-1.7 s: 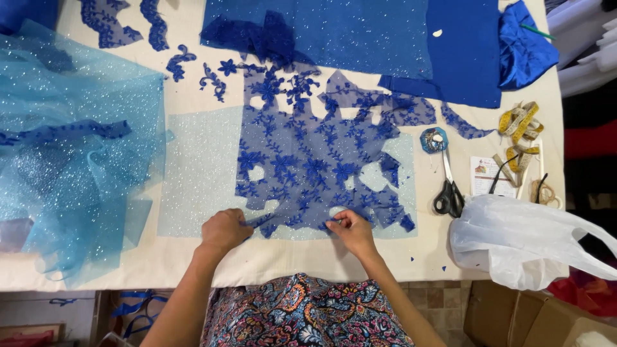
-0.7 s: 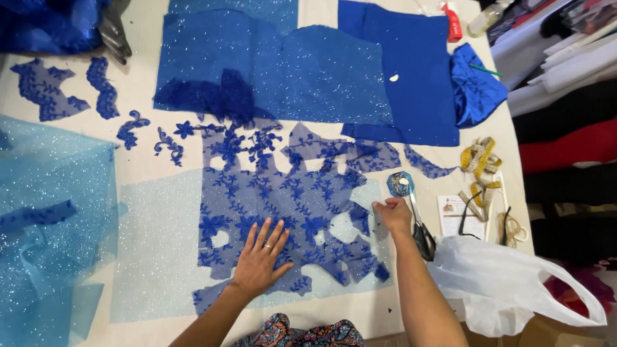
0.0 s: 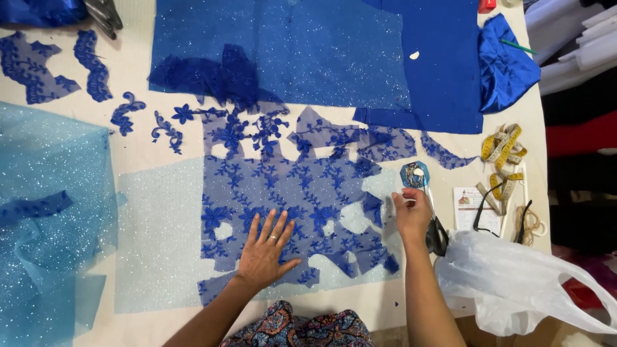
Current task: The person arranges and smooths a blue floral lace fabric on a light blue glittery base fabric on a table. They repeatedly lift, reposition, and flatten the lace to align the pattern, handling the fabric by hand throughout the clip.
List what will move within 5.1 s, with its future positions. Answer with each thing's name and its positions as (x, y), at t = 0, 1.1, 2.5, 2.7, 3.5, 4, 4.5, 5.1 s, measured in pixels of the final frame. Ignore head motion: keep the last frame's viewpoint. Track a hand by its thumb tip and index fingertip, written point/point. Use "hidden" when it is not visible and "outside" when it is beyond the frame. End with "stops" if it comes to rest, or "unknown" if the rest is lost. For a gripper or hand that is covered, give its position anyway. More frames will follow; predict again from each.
left hand: (302, 261)/(293, 220) (315, 260)/(307, 239) (290, 237)/(284, 249) (285, 233)/(276, 245) (292, 251)/(295, 254) (302, 261)/(301, 260) (304, 315)/(309, 305) (215, 232)/(195, 224)
right hand: (392, 196)/(398, 194) (313, 243)/(312, 232) (393, 261)/(398, 271) (390, 257)/(399, 254) (316, 225)/(312, 213) (335, 179)/(341, 158) (349, 197)/(351, 193) (333, 206)/(339, 205)

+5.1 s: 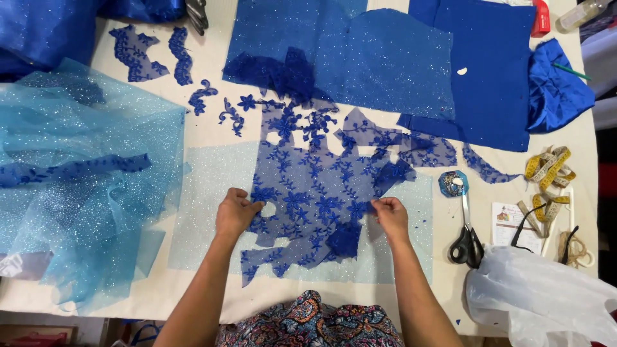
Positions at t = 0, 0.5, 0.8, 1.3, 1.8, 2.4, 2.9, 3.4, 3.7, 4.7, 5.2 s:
left hand: (264, 208)/(247, 198) (262, 199)/(258, 200) (258, 197)/(256, 199) (256, 195)/(255, 196) (263, 179)/(247, 173) (265, 158)/(260, 158) (268, 156)/(262, 155) (268, 155)/(261, 152) (268, 156)/(262, 155) (266, 155)/(263, 154) (271, 162)/(272, 161)
right hand: (372, 202)/(377, 202) (361, 205)/(364, 206) (363, 207)/(366, 207) (360, 210)/(364, 210) (369, 196)/(379, 198) (391, 182)/(407, 176) (372, 162)/(372, 155) (373, 155)/(374, 153) (374, 152)/(375, 150) (357, 158)/(362, 158) (356, 161)/(360, 161)

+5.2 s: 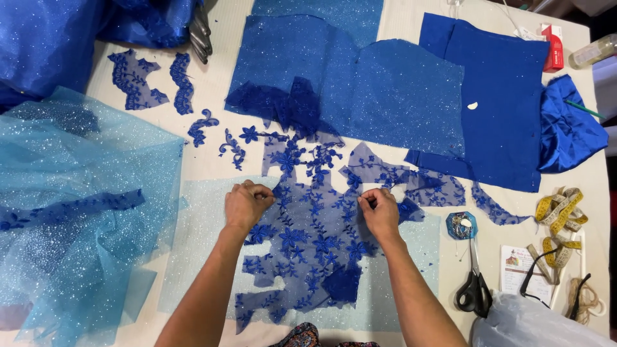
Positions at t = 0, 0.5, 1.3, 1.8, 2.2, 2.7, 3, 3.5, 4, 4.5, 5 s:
large blue floral lace piece: (314, 235) (314, 236) (318, 236) (320, 237) (316, 240) (319, 246) (319, 248) (317, 246) (318, 248) (320, 244) (321, 242)
left hand: (271, 200)/(272, 199) (281, 202)/(281, 200) (266, 190)/(263, 188) (302, 254)/(300, 236) (287, 319)/(294, 305) (277, 302)/(279, 300) (278, 305)/(282, 306) (273, 298)/(276, 299) (286, 309)/(277, 308) (331, 249)/(321, 216) (341, 254)/(335, 223)
right hand: (359, 200)/(364, 200) (360, 201)/(364, 200) (361, 200)/(366, 199) (360, 241)/(361, 237) (345, 298)/(359, 312) (359, 295)/(357, 299) (353, 295)/(354, 301) (344, 300)/(348, 310) (349, 301)/(362, 313) (373, 258)/(374, 262) (383, 223)/(386, 223)

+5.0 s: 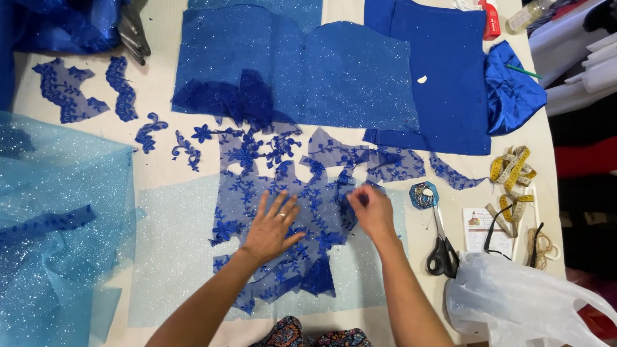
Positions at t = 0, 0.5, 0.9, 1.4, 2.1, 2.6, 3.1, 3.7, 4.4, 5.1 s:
left hand: (307, 237)/(299, 207) (329, 248)/(331, 215) (309, 277)/(327, 246) (334, 243)/(332, 224) (340, 230)/(339, 222) (339, 235)/(339, 226) (328, 249)/(331, 218) (296, 296)/(299, 279) (242, 277)/(246, 246) (242, 301)/(247, 292)
right hand: (345, 200)/(349, 200) (328, 181)/(330, 180) (329, 176)/(332, 179) (329, 179)/(331, 178) (329, 180)/(331, 178) (328, 179)/(331, 178) (329, 179)/(332, 178) (330, 175)/(331, 177) (301, 250)/(309, 207) (335, 278)/(335, 268)

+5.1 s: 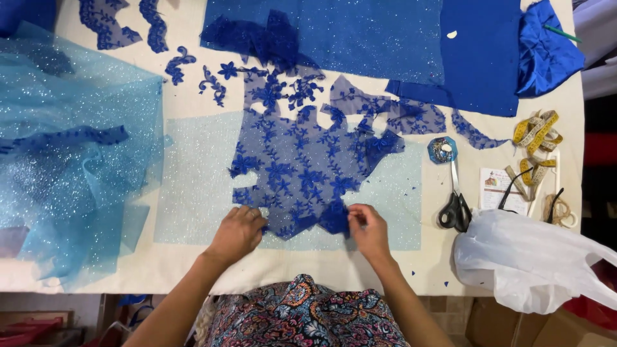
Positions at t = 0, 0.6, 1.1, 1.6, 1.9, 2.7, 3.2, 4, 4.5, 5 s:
left hand: (258, 231)/(263, 224) (259, 223)/(261, 225) (254, 232)/(259, 225) (281, 219)/(290, 212) (288, 209)/(292, 207) (292, 250)/(298, 242) (315, 236)/(315, 233) (261, 251)/(265, 239) (239, 239)/(236, 237) (232, 240)/(228, 241)
right hand: (347, 219)/(348, 209) (344, 224)/(346, 220) (371, 226)/(369, 224) (315, 239)/(319, 226) (305, 226)/(313, 219) (358, 234)/(367, 236) (384, 242)/(386, 243) (337, 235)/(333, 232) (313, 229)/(304, 228) (296, 228)/(290, 221)

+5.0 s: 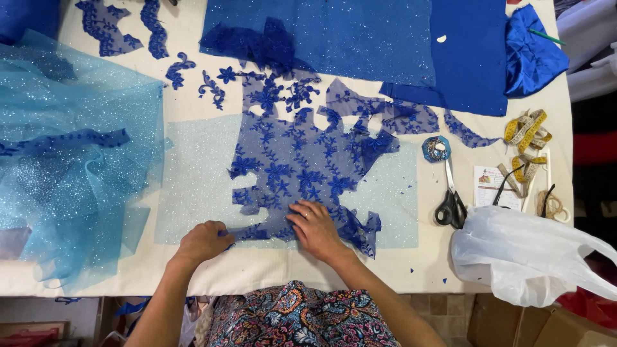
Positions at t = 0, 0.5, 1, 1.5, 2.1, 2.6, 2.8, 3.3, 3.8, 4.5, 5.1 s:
large blue floral lace piece: (302, 174) (300, 175) (300, 174) (302, 174) (301, 173) (300, 173) (301, 174) (298, 173) (298, 167) stops
left hand: (231, 239)/(227, 240) (221, 239)/(216, 238) (226, 237)/(220, 243) (232, 239)/(222, 248) (235, 241)/(225, 247) (230, 239)/(222, 249) (229, 241)/(222, 249) (230, 209)/(224, 199) (238, 198)/(234, 196) (242, 171)/(232, 166) (229, 173)/(222, 172)
right hand: (294, 226)/(288, 219) (350, 236)/(344, 233) (356, 239)/(351, 229) (373, 235)/(376, 232) (333, 239)/(339, 231) (326, 243)/(332, 241) (326, 244)/(331, 241) (305, 191)/(304, 188) (267, 193)/(260, 186) (252, 170)/(249, 158) (246, 148)/(251, 131)

